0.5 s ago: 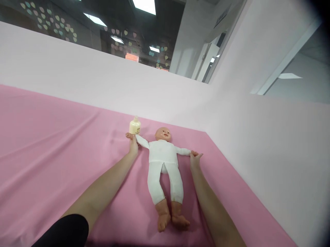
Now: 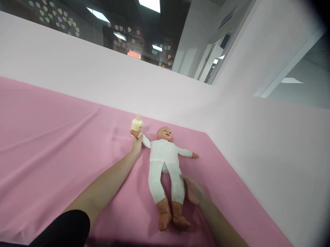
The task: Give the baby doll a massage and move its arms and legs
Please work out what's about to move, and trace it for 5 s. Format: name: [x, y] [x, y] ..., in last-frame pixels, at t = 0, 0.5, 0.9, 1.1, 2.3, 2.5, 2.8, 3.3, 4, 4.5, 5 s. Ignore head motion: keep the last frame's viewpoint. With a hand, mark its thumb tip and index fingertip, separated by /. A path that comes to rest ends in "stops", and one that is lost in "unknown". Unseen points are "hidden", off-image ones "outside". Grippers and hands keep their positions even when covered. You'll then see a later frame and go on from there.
left hand: [142, 134]/[140, 132] [151, 140]/[148, 136] [158, 149]/[162, 143] [155, 150]/[163, 146] [154, 143]/[151, 138] [156, 145]/[160, 141] [154, 146]/[161, 142] [154, 140]/[152, 138] [154, 140]/[153, 136] [160, 154]/[165, 146] [156, 142]/[157, 139]
right hand: [180, 176]/[176, 178] [190, 182]/[178, 185] [180, 159]/[173, 163] [179, 159]/[173, 163] [194, 185]/[180, 185] [189, 169]/[178, 174] [181, 158]/[174, 162] [187, 171]/[175, 176] unknown

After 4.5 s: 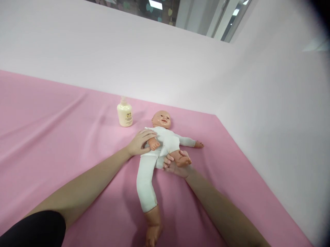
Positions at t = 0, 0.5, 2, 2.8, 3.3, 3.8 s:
left hand: [152, 147]/[158, 137] [146, 133]/[148, 128] [143, 129]/[142, 122] [153, 141]/[156, 132] stops

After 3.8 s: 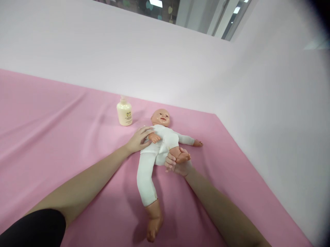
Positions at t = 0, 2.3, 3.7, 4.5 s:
right hand: [180, 147]/[177, 159] [188, 158]/[180, 172] [180, 147]/[176, 160] [178, 146]/[174, 160]

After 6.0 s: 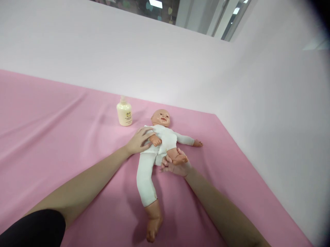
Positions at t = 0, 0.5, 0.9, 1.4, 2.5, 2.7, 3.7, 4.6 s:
left hand: [151, 143]/[157, 134] [151, 143]/[156, 134] [151, 143]/[156, 134] [150, 143]/[157, 134] [149, 142]/[157, 133] [149, 142]/[157, 133] [149, 142]/[156, 133] [138, 126]/[138, 121]
right hand: [177, 147]/[172, 162] [177, 146]/[172, 161] [177, 147]/[172, 162] [178, 146]/[172, 162] [177, 147]/[172, 162] [177, 147]/[172, 162] [177, 147]/[172, 162] [183, 171]/[169, 181]

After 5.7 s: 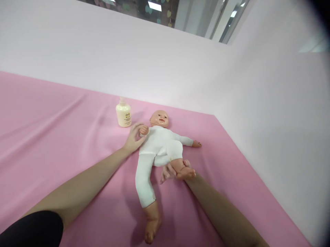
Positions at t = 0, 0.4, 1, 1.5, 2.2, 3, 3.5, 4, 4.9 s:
left hand: [145, 136]/[146, 128] [148, 142]/[154, 135] [146, 142]/[155, 136] [147, 140]/[156, 137] [147, 140]/[156, 137] [131, 125]/[128, 119] [152, 142]/[158, 137] [135, 125]/[135, 120] [145, 134]/[147, 127]

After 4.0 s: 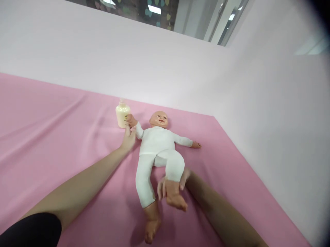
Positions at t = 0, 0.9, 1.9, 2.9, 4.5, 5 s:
left hand: [135, 126]/[135, 121] [145, 135]/[146, 128] [136, 127]/[136, 123] [147, 139]/[148, 130] [132, 125]/[130, 120] [148, 140]/[154, 136]
right hand: [183, 192]/[168, 197] [188, 169]/[174, 180] [184, 183]/[168, 190] [184, 157]/[175, 171] unknown

